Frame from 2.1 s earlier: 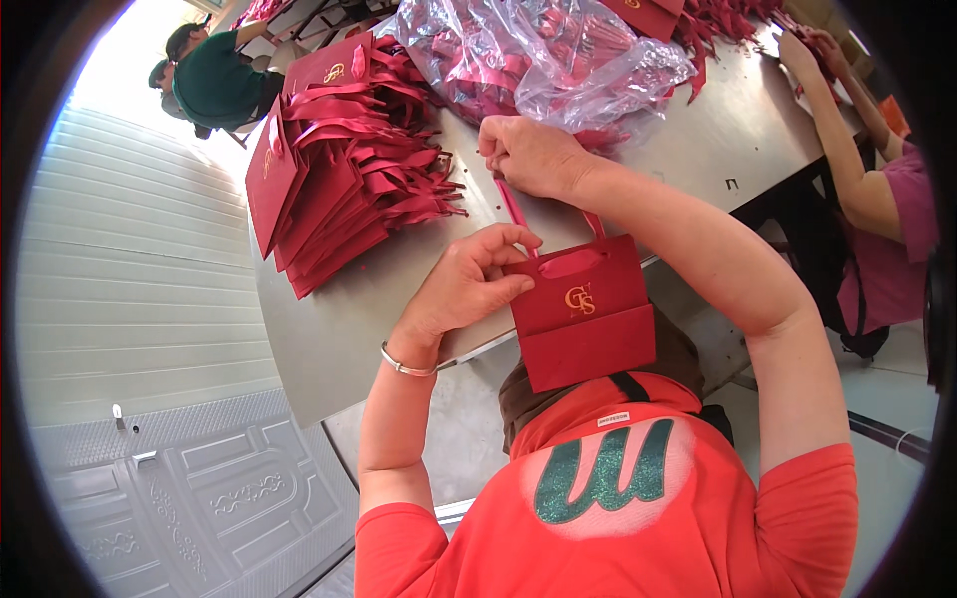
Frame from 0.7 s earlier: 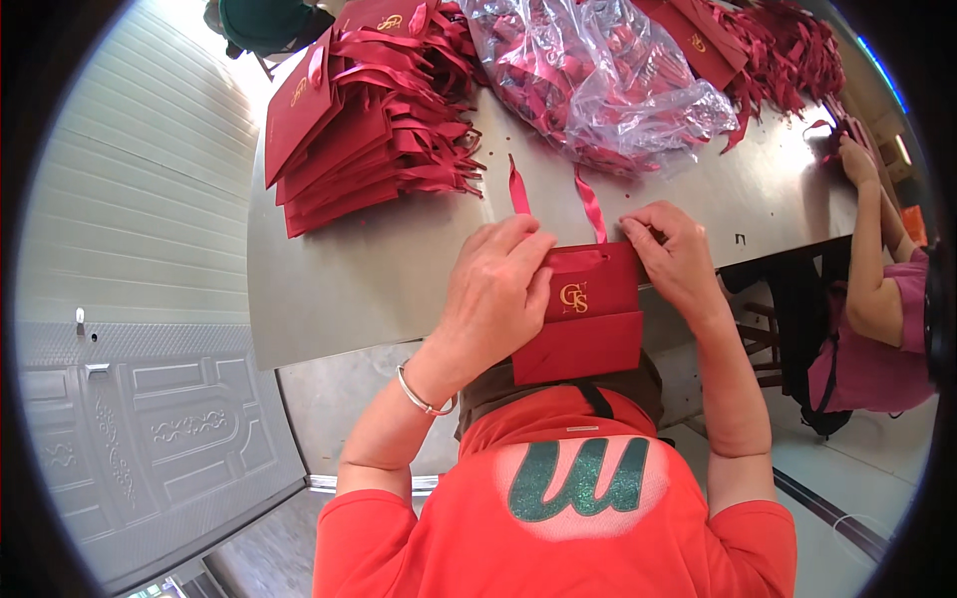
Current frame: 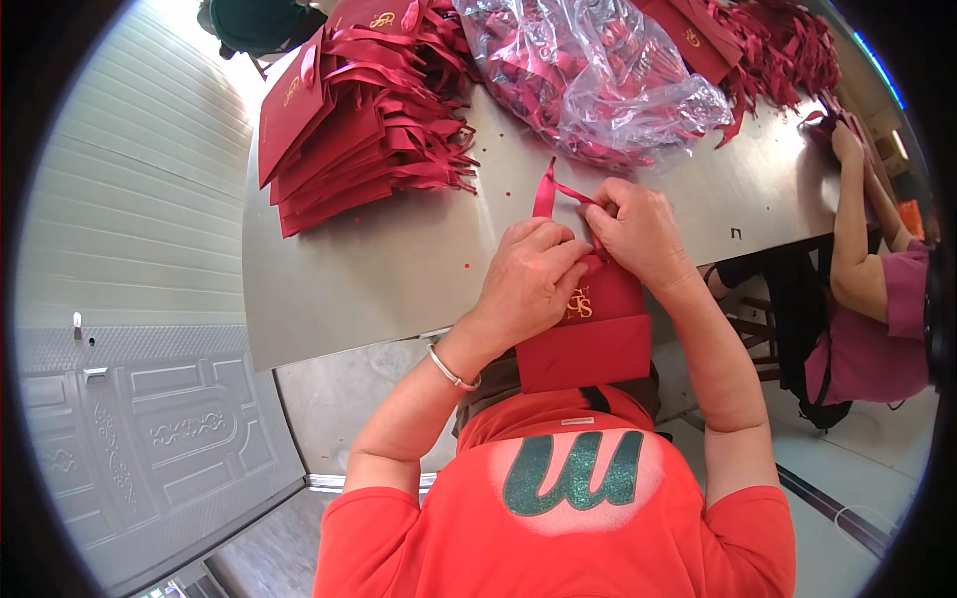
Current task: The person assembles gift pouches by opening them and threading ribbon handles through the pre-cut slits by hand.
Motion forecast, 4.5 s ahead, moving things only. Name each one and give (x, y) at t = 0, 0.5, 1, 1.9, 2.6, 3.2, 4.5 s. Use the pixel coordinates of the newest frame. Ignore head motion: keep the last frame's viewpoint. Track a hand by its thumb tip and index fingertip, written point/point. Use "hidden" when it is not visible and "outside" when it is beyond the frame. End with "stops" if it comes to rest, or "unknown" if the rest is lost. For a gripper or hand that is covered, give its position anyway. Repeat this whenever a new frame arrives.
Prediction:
red paper gift pouch with gold logo: (582, 317) (584, 314) (579, 313) (582, 306) (586, 301) (582, 295) (572, 300)
red satin ribbon handle: (571, 194) (590, 181) (569, 207) (539, 207) (563, 192) (542, 196) (535, 196)
left hand: (580, 267)/(587, 252) (576, 264)/(583, 254) (572, 264)/(568, 230) (523, 259)/(532, 232) (521, 267)/(531, 221) (523, 255)/(532, 208) (525, 250)/(519, 218)
right hand: (591, 210)/(602, 211) (599, 192)/(609, 194) (602, 250)/(601, 226) (583, 220)/(584, 206) (594, 209)/(573, 189) (595, 231)/(573, 198) (565, 257)/(557, 231)

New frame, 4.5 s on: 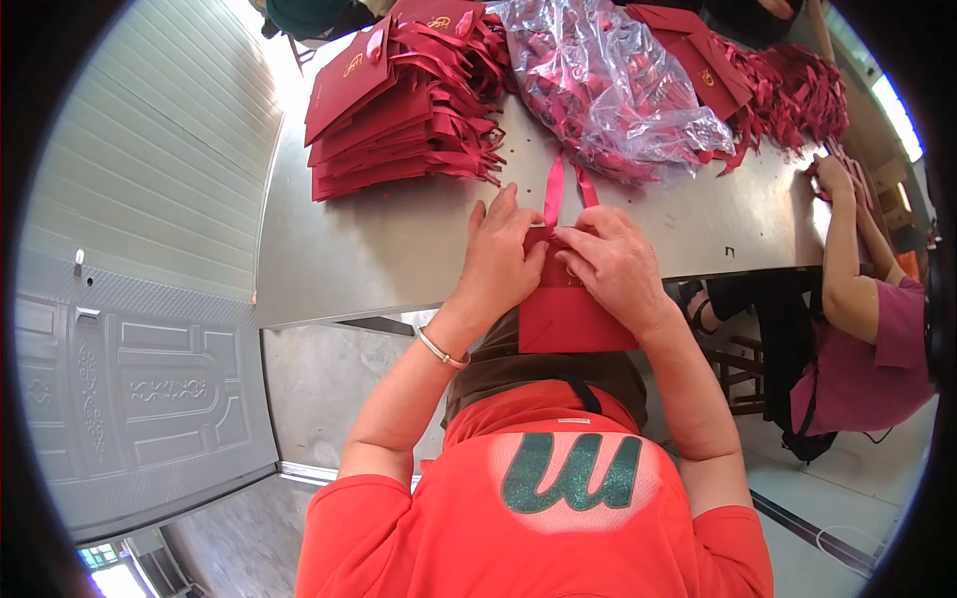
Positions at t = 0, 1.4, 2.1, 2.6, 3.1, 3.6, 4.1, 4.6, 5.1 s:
red paper gift pouch with gold logo: (576, 293) (590, 294) (593, 294) (586, 288) (597, 292) (664, 85) (571, 251) (563, 264) (561, 272)
red satin ribbon handle: (553, 194) (589, 195) (598, 190) (561, 192) (588, 197) (576, 180) (562, 163) (568, 165) (565, 171)
left hand: (537, 244)/(536, 214) (579, 251)/(574, 227) (590, 260)/(577, 225) (584, 253)/(545, 203) (572, 255)/(553, 209) (481, 218)/(471, 207) (538, 233)/(535, 212) (563, 232)/(559, 210) (557, 235)/(555, 217)
right hand: (574, 252)/(570, 227) (609, 218)/(618, 219) (609, 213)/(621, 216) (612, 235)/(634, 217) (628, 329)/(635, 307) (694, 76)/(692, 56) (551, 315)/(533, 289) (694, 203)/(701, 191) (700, 177)/(705, 175)

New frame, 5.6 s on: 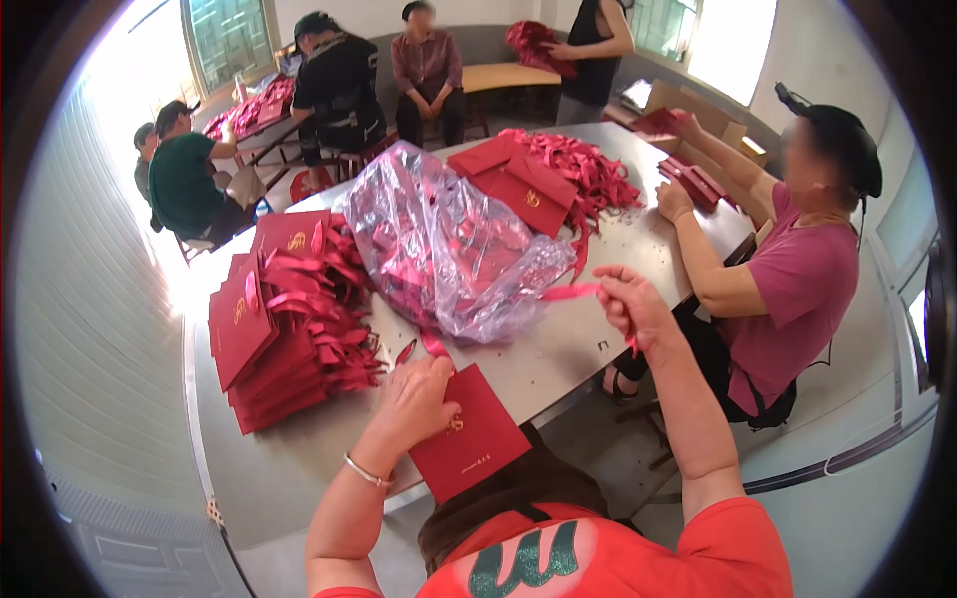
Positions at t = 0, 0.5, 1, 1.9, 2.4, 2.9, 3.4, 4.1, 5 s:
red paper gift pouch with gold logo: (464, 434) (464, 432) (466, 435) (469, 446) (475, 447) (481, 452) (478, 454) stops
red satin ribbon handle: (434, 345) (431, 341) (431, 342) (443, 346) (444, 353) (452, 356) stops
red satin ribbon: (576, 292) (564, 256) (560, 156) (481, 359) (484, 371) (509, 369) (510, 382) (533, 376) (508, 381)
left hand: (454, 402)/(444, 376) (453, 403)/(443, 376) (469, 386)/(446, 376) (465, 394)/(469, 387) (460, 407)/(469, 398) (470, 414)/(483, 403) (475, 419)/(487, 406) (472, 414)/(481, 405) (473, 412)/(479, 406)
right hand: (603, 279)/(594, 272) (572, 230)/(559, 214) (569, 116)/(556, 115) (483, 369)/(483, 363) (476, 378)/(480, 369) (486, 387)/(492, 386) (488, 385)/(495, 391) (507, 381)/(501, 374) (511, 374)/(508, 376)

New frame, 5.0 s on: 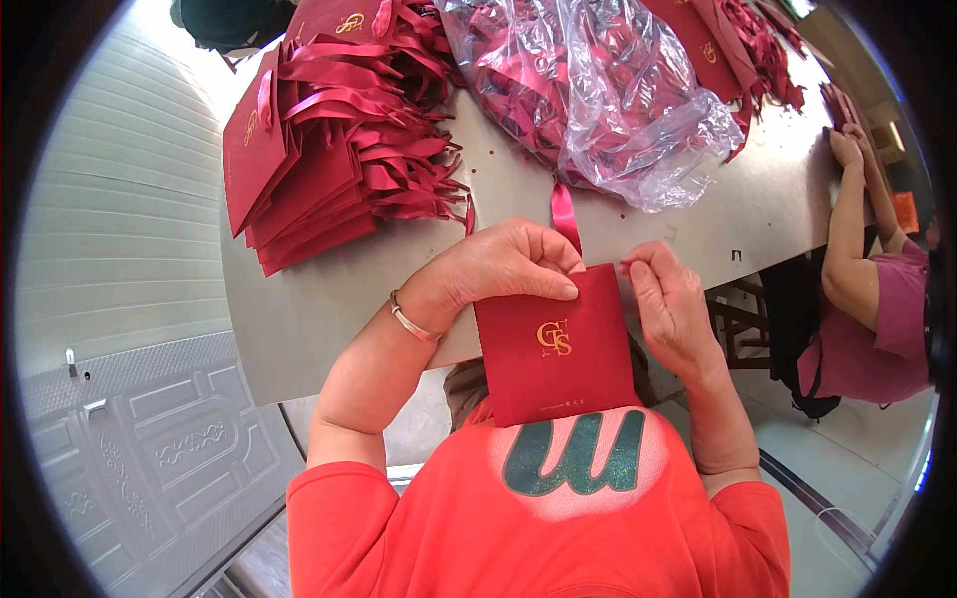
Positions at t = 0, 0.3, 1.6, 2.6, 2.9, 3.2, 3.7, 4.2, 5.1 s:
red paper gift pouch with gold logo: (555, 345) (555, 345) (553, 342) (552, 366) (559, 383) (564, 398) (555, 386) (542, 365) (544, 369)
red satin ribbon handle: (564, 215) (564, 213) (563, 208) (590, 234) (604, 251) (488, 295) (476, 288) (504, 258) (484, 266)
red satin ribbon: (625, 269) hidden (590, 278) (607, 325) (618, 346) (618, 359) (598, 353) (561, 259) (557, 253)
left hand: (572, 296)/(579, 287) (576, 294)/(578, 289) (573, 279)/(577, 280) (575, 311)/(586, 298) (582, 331)/(586, 316) (587, 355)/(586, 341) (572, 343)/(576, 331) (548, 319)/(542, 303) (551, 319)/(547, 307)
right hand: (634, 262)/(627, 261) (622, 295)/(618, 275) (596, 288)/(605, 288) (612, 281)/(623, 274) (613, 301)/(614, 302) (605, 334)/(625, 331) (590, 336)/(597, 332) (552, 224)/(553, 224) (571, 231)/(580, 220)

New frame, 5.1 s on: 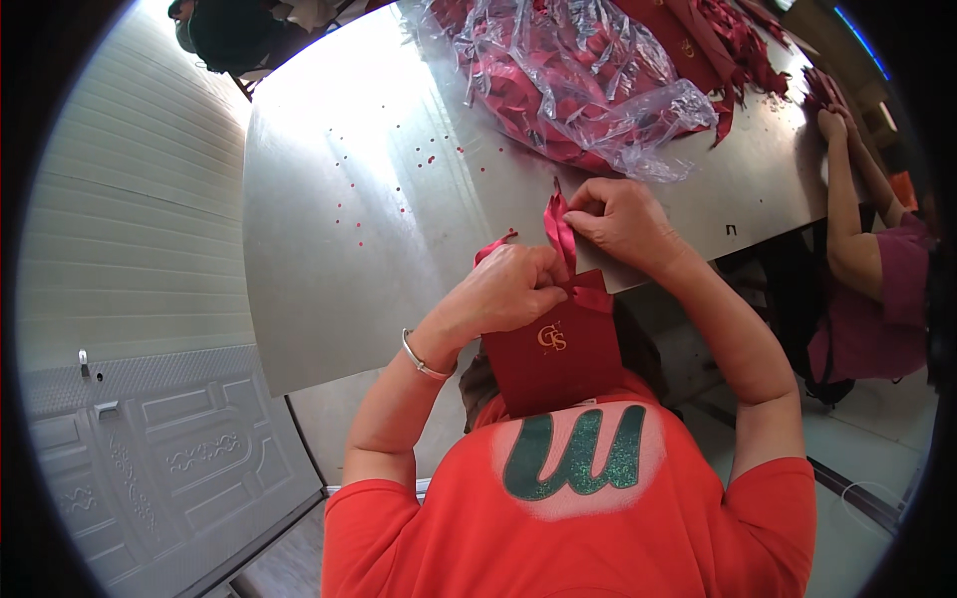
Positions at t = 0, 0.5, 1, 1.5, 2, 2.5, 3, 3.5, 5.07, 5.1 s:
red paper gift pouch with gold logo: (553, 345) (553, 346) (553, 343) (553, 342) (553, 342) (554, 342) (553, 341) (555, 341) (537, 330) (537, 331)
red satin ribbon: (561, 236) (561, 252) (558, 241) (554, 230) (551, 230) (550, 231) (549, 229) stops
left hand: (558, 295)/(554, 286) (557, 297)/(553, 287) (555, 295)/(552, 285) (555, 293)/(553, 278) (554, 295)/(552, 278) (557, 296)/(553, 280) (553, 293)/(550, 280) (553, 290)/(551, 277) (483, 194)/(474, 201) (484, 192)/(472, 198)
right hand: (572, 214)/(580, 206) (544, 219)/(559, 217) (552, 200)/(562, 198) (564, 200)/(565, 185) (541, 209)/(537, 188) (527, 209)/(531, 200) (523, 196)/(532, 191) (561, 202)/(562, 188) (569, 260)/(563, 230) (568, 261)/(562, 231)

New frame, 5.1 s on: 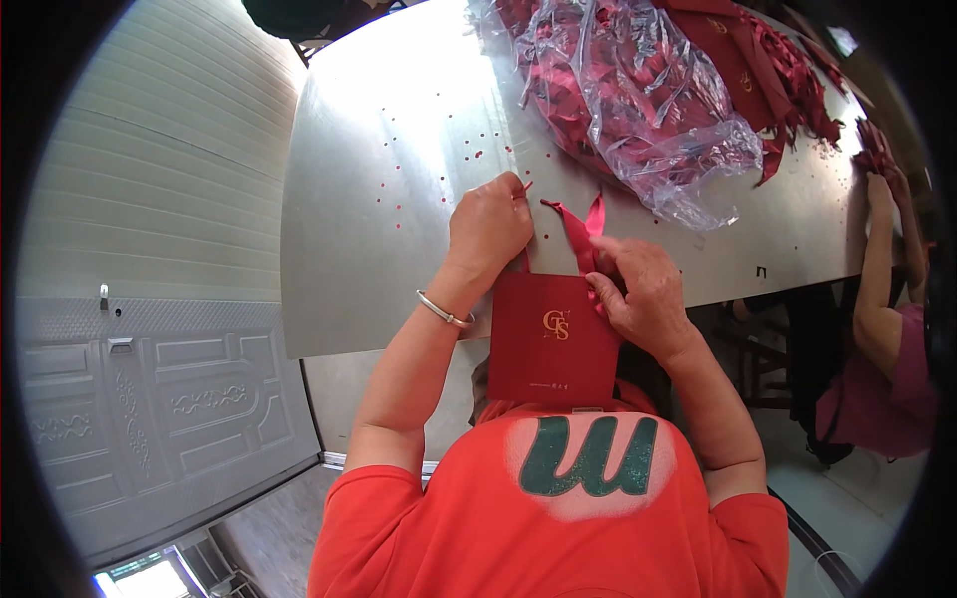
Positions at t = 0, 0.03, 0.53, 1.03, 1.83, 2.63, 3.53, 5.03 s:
red paper gift pouch with gold logo: (555, 339) (555, 339) (554, 341) (574, 347) (578, 336) (576, 359) (571, 360) (564, 354)
red satin ribbon handle: (522, 257) (522, 257) (536, 211) (524, 231) (522, 222) (517, 241) (513, 245) (514, 235)
left hand: (525, 197)/(514, 202) (526, 195)/(513, 199) (544, 250)/(536, 239) (585, 286)/(584, 269) (592, 279)/(587, 266) (587, 303)/(581, 293) (582, 305)/(577, 294) (581, 306)/(563, 288)
right hand: (597, 276)/(596, 246) (596, 276)/(595, 247) (592, 277)/(587, 244) (580, 245)/(578, 224) (580, 199)/(588, 172) (587, 201)/(590, 182) (604, 199)/(598, 197) (583, 192)/(577, 184)

